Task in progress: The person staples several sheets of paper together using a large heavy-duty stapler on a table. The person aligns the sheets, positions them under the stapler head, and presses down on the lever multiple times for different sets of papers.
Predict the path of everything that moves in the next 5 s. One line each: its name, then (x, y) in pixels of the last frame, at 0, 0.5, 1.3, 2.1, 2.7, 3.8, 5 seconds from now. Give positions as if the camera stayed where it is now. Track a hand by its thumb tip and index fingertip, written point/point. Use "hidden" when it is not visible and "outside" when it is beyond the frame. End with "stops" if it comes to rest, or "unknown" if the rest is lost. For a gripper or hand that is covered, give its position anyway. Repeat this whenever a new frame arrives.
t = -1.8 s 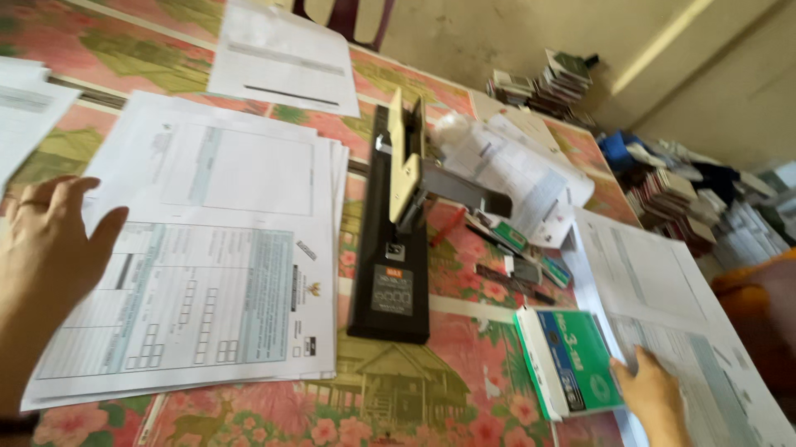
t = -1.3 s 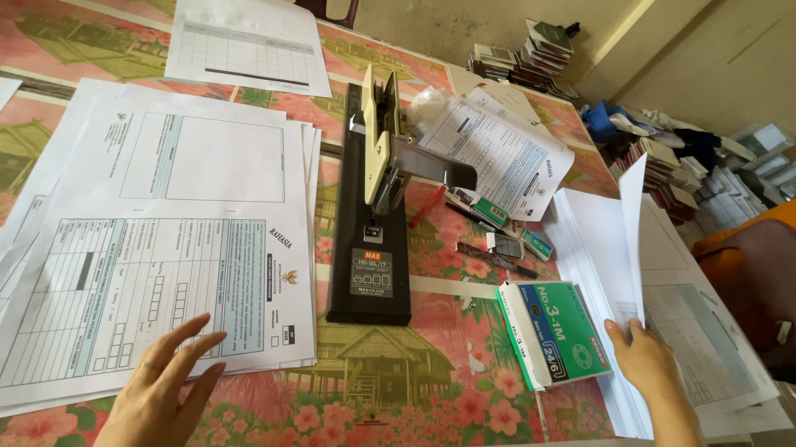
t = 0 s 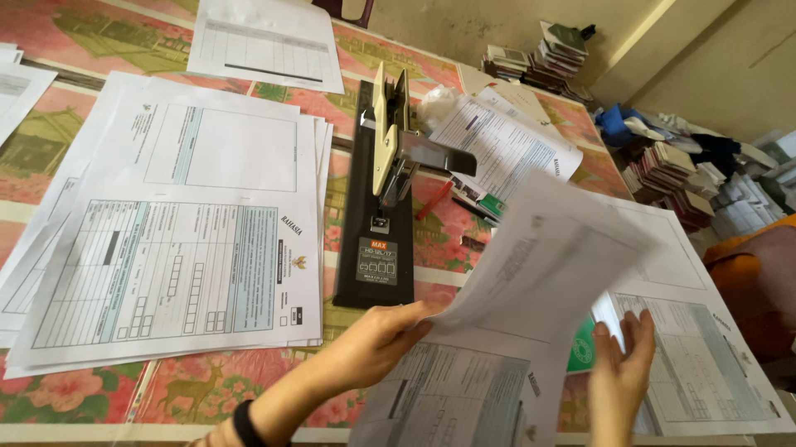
set of printed forms: (510, 317) (491, 231) (456, 215) (459, 211) (246, 309) (398, 250) (346, 245)
heavy-duty stapler: (383, 186) (383, 186) (383, 186) (383, 186) (383, 186) (383, 186) (372, 152)
left hand: (427, 331)/(450, 322) (334, 242)/(333, 222) (311, 290)/(286, 260) (286, 297)/(280, 303) (141, 371)/(154, 358) (336, 250)/(328, 255) (302, 241)/(290, 232)
right hand: (599, 340)/(630, 324) (667, 299)/(693, 244) (534, 310)/(564, 270) (501, 320)/(512, 295) (372, 342)/(365, 329) (490, 244)/(516, 220) (355, 158)/(393, 145)

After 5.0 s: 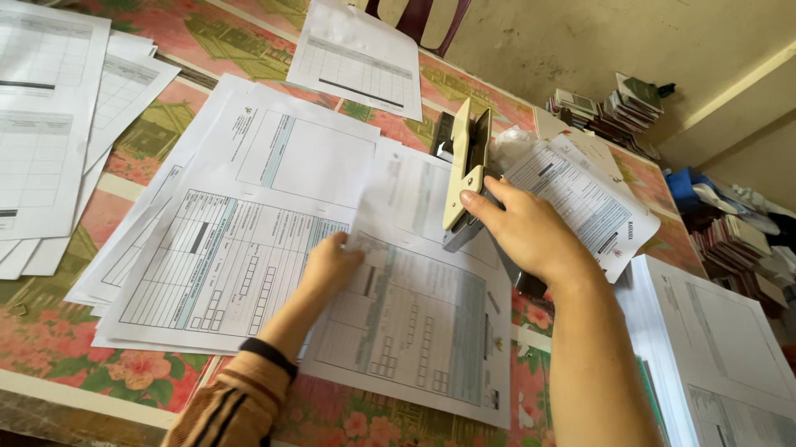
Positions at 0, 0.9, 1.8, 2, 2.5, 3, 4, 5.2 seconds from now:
set of printed forms: (420, 279) (384, 280) (297, 230) stops
set of printed forms: (724, 366) (724, 366) (779, 365) (789, 365) (746, 398) (626, 395) (607, 309) (575, 298)
heavy-duty stapler: (465, 192) (456, 186) (494, 225) stops
left hand: (365, 261)/(354, 249) (338, 256)/(326, 248) (272, 280)/(270, 253) (288, 347)/(296, 318) (300, 367)/(311, 345) (546, 400)/(520, 366) (419, 291)/(420, 231) (359, 342)/(354, 321)
right hand: (458, 200)/(487, 189) (444, 247)/(461, 215) unknown

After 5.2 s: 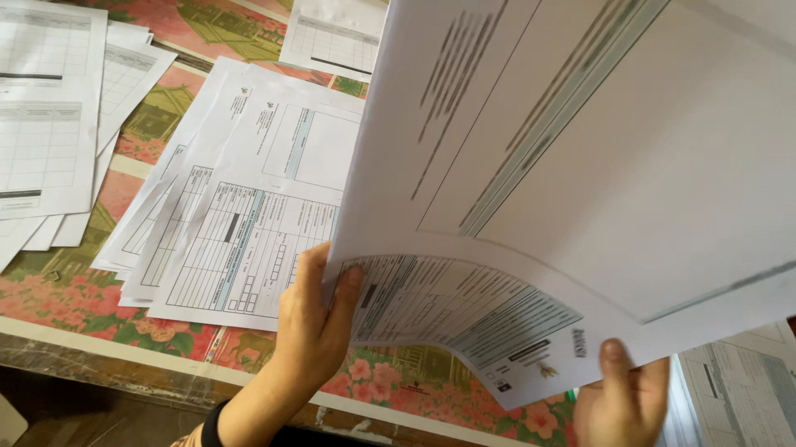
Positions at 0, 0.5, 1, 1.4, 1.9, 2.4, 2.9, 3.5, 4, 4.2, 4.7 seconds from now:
set of printed forms: (535, 223) (496, 224) (330, 289) (459, 255) (457, 252) (440, 247) (448, 245) (396, 230) (368, 226) (296, 207) (255, 193)
heavy-duty stapler: (454, 157) (454, 157) (454, 157) (454, 157) (454, 157) (463, 135) (445, 146) (444, 148) (436, 144) (446, 175) (446, 175)
left hand: (351, 284)/(347, 267) (308, 281)/(297, 282) (241, 309)/(252, 302) (389, 239)/(383, 241) (400, 234)/(392, 227) (401, 233)/(393, 227) (395, 234)/(388, 227) (343, 224)/(336, 215) (311, 212)/(301, 205) (231, 202)/(224, 197) (394, 333)/(398, 272)
right hand: (610, 350)/(640, 313) (567, 347)/(578, 323) (437, 332)/(427, 320) (534, 285)/(530, 277) (556, 235)/(576, 222) (463, 145)/(484, 121) (446, 158)/(475, 153) (438, 168)/(468, 158) (463, 151)/(473, 139) (545, 127)/(537, 116) (672, 378)/(719, 389)

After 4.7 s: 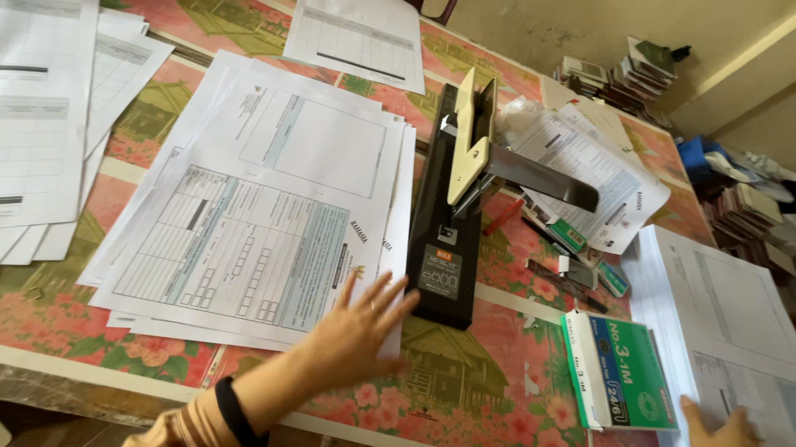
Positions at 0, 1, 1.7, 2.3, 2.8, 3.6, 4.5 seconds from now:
set of printed forms: (734, 341) (778, 385) (767, 378) (769, 361) (593, 415) (716, 369) (502, 264)
left hand: (399, 353)/(405, 288) (360, 358)/(369, 337) (357, 354)/(364, 339) (362, 358)/(368, 346) (529, 343)/(504, 325) (495, 316)/(498, 272) (324, 292)/(311, 263)
right hand: (681, 397)/(728, 409) (721, 429)/(731, 437) (726, 427)/outside (735, 428)/(759, 437) (444, 421)/(451, 424) outside (598, 353)/(604, 320)

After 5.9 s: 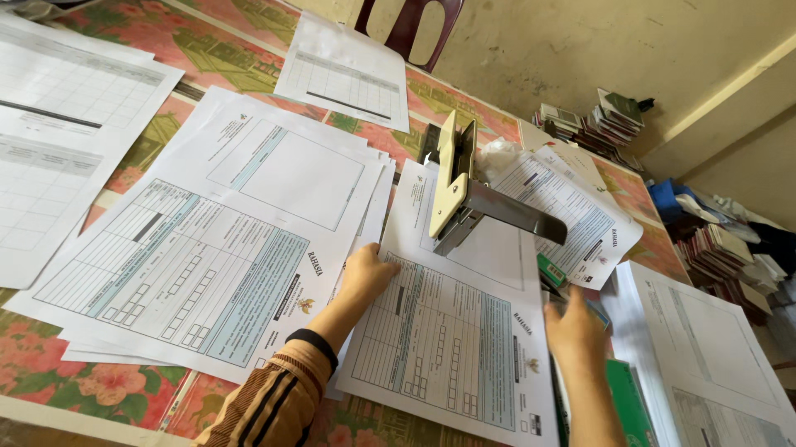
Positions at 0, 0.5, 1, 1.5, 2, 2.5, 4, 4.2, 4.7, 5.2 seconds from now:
set of printed forms: (454, 304) (447, 310) (437, 308) (392, 278) (374, 282) (348, 269) (283, 243) stops
set of printed forms: (709, 372) (709, 372) (709, 372) (709, 372) (709, 372) (709, 372) (735, 406) (727, 395) (538, 405) (531, 388)
left hand: (396, 274)/(386, 269) (401, 275)/(384, 264) (392, 271)/(377, 255) (341, 255)/(327, 240) (337, 255)/(325, 241) (277, 238)/(276, 232) (276, 353)/(287, 337) (285, 355)/(296, 338) (476, 382)/(464, 357) (446, 386)/(448, 357)
right hand: (551, 306)/(568, 294) (469, 189)/(480, 168) (445, 212)/(469, 199) (446, 204)/(465, 199) (415, 272)/(431, 242) (564, 229)/(562, 211) (697, 445)/(708, 445) (710, 444)/outside outside/(432, 445) (628, 429)/(627, 418)

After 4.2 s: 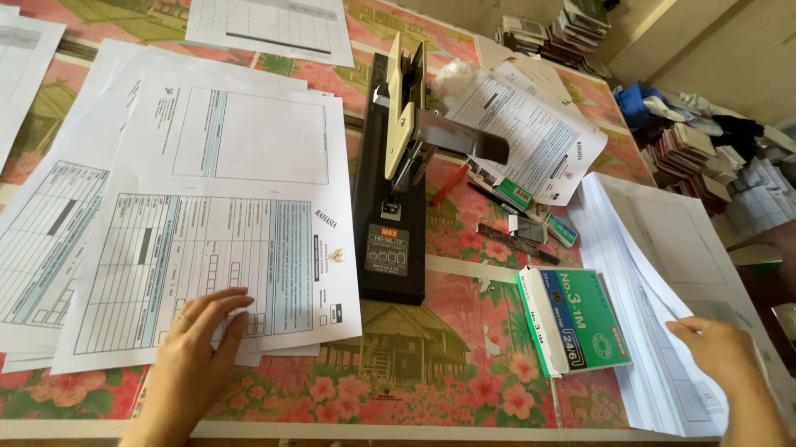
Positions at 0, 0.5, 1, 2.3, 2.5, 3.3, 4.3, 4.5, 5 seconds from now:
set of printed forms: (684, 286) (506, 329) (494, 317) (454, 227) (364, 224) (408, 247) (394, 255) (373, 258) (354, 227)
heavy-duty stapler: (398, 168) (398, 168) (398, 168) (398, 168) (398, 168) (398, 168) (384, 146) (390, 140) (377, 144)
left hand: (245, 328)/(254, 309) (446, 318)/(434, 296) (401, 332)/(402, 303) (294, 311)/(273, 298) (198, 320)/(175, 326) (336, 241)/(326, 231) (352, 239)/(337, 225) (352, 240)/(339, 227) (307, 233)/(291, 219)
right hand: (669, 331)/(675, 335) (417, 392)/(413, 381) (592, 334)/(592, 324) (535, 330)/(537, 312) (488, 318)/(493, 287) (489, 266)/(485, 257) (394, 132)/(420, 92) (371, 221)/(392, 175) (365, 135)/(385, 125)

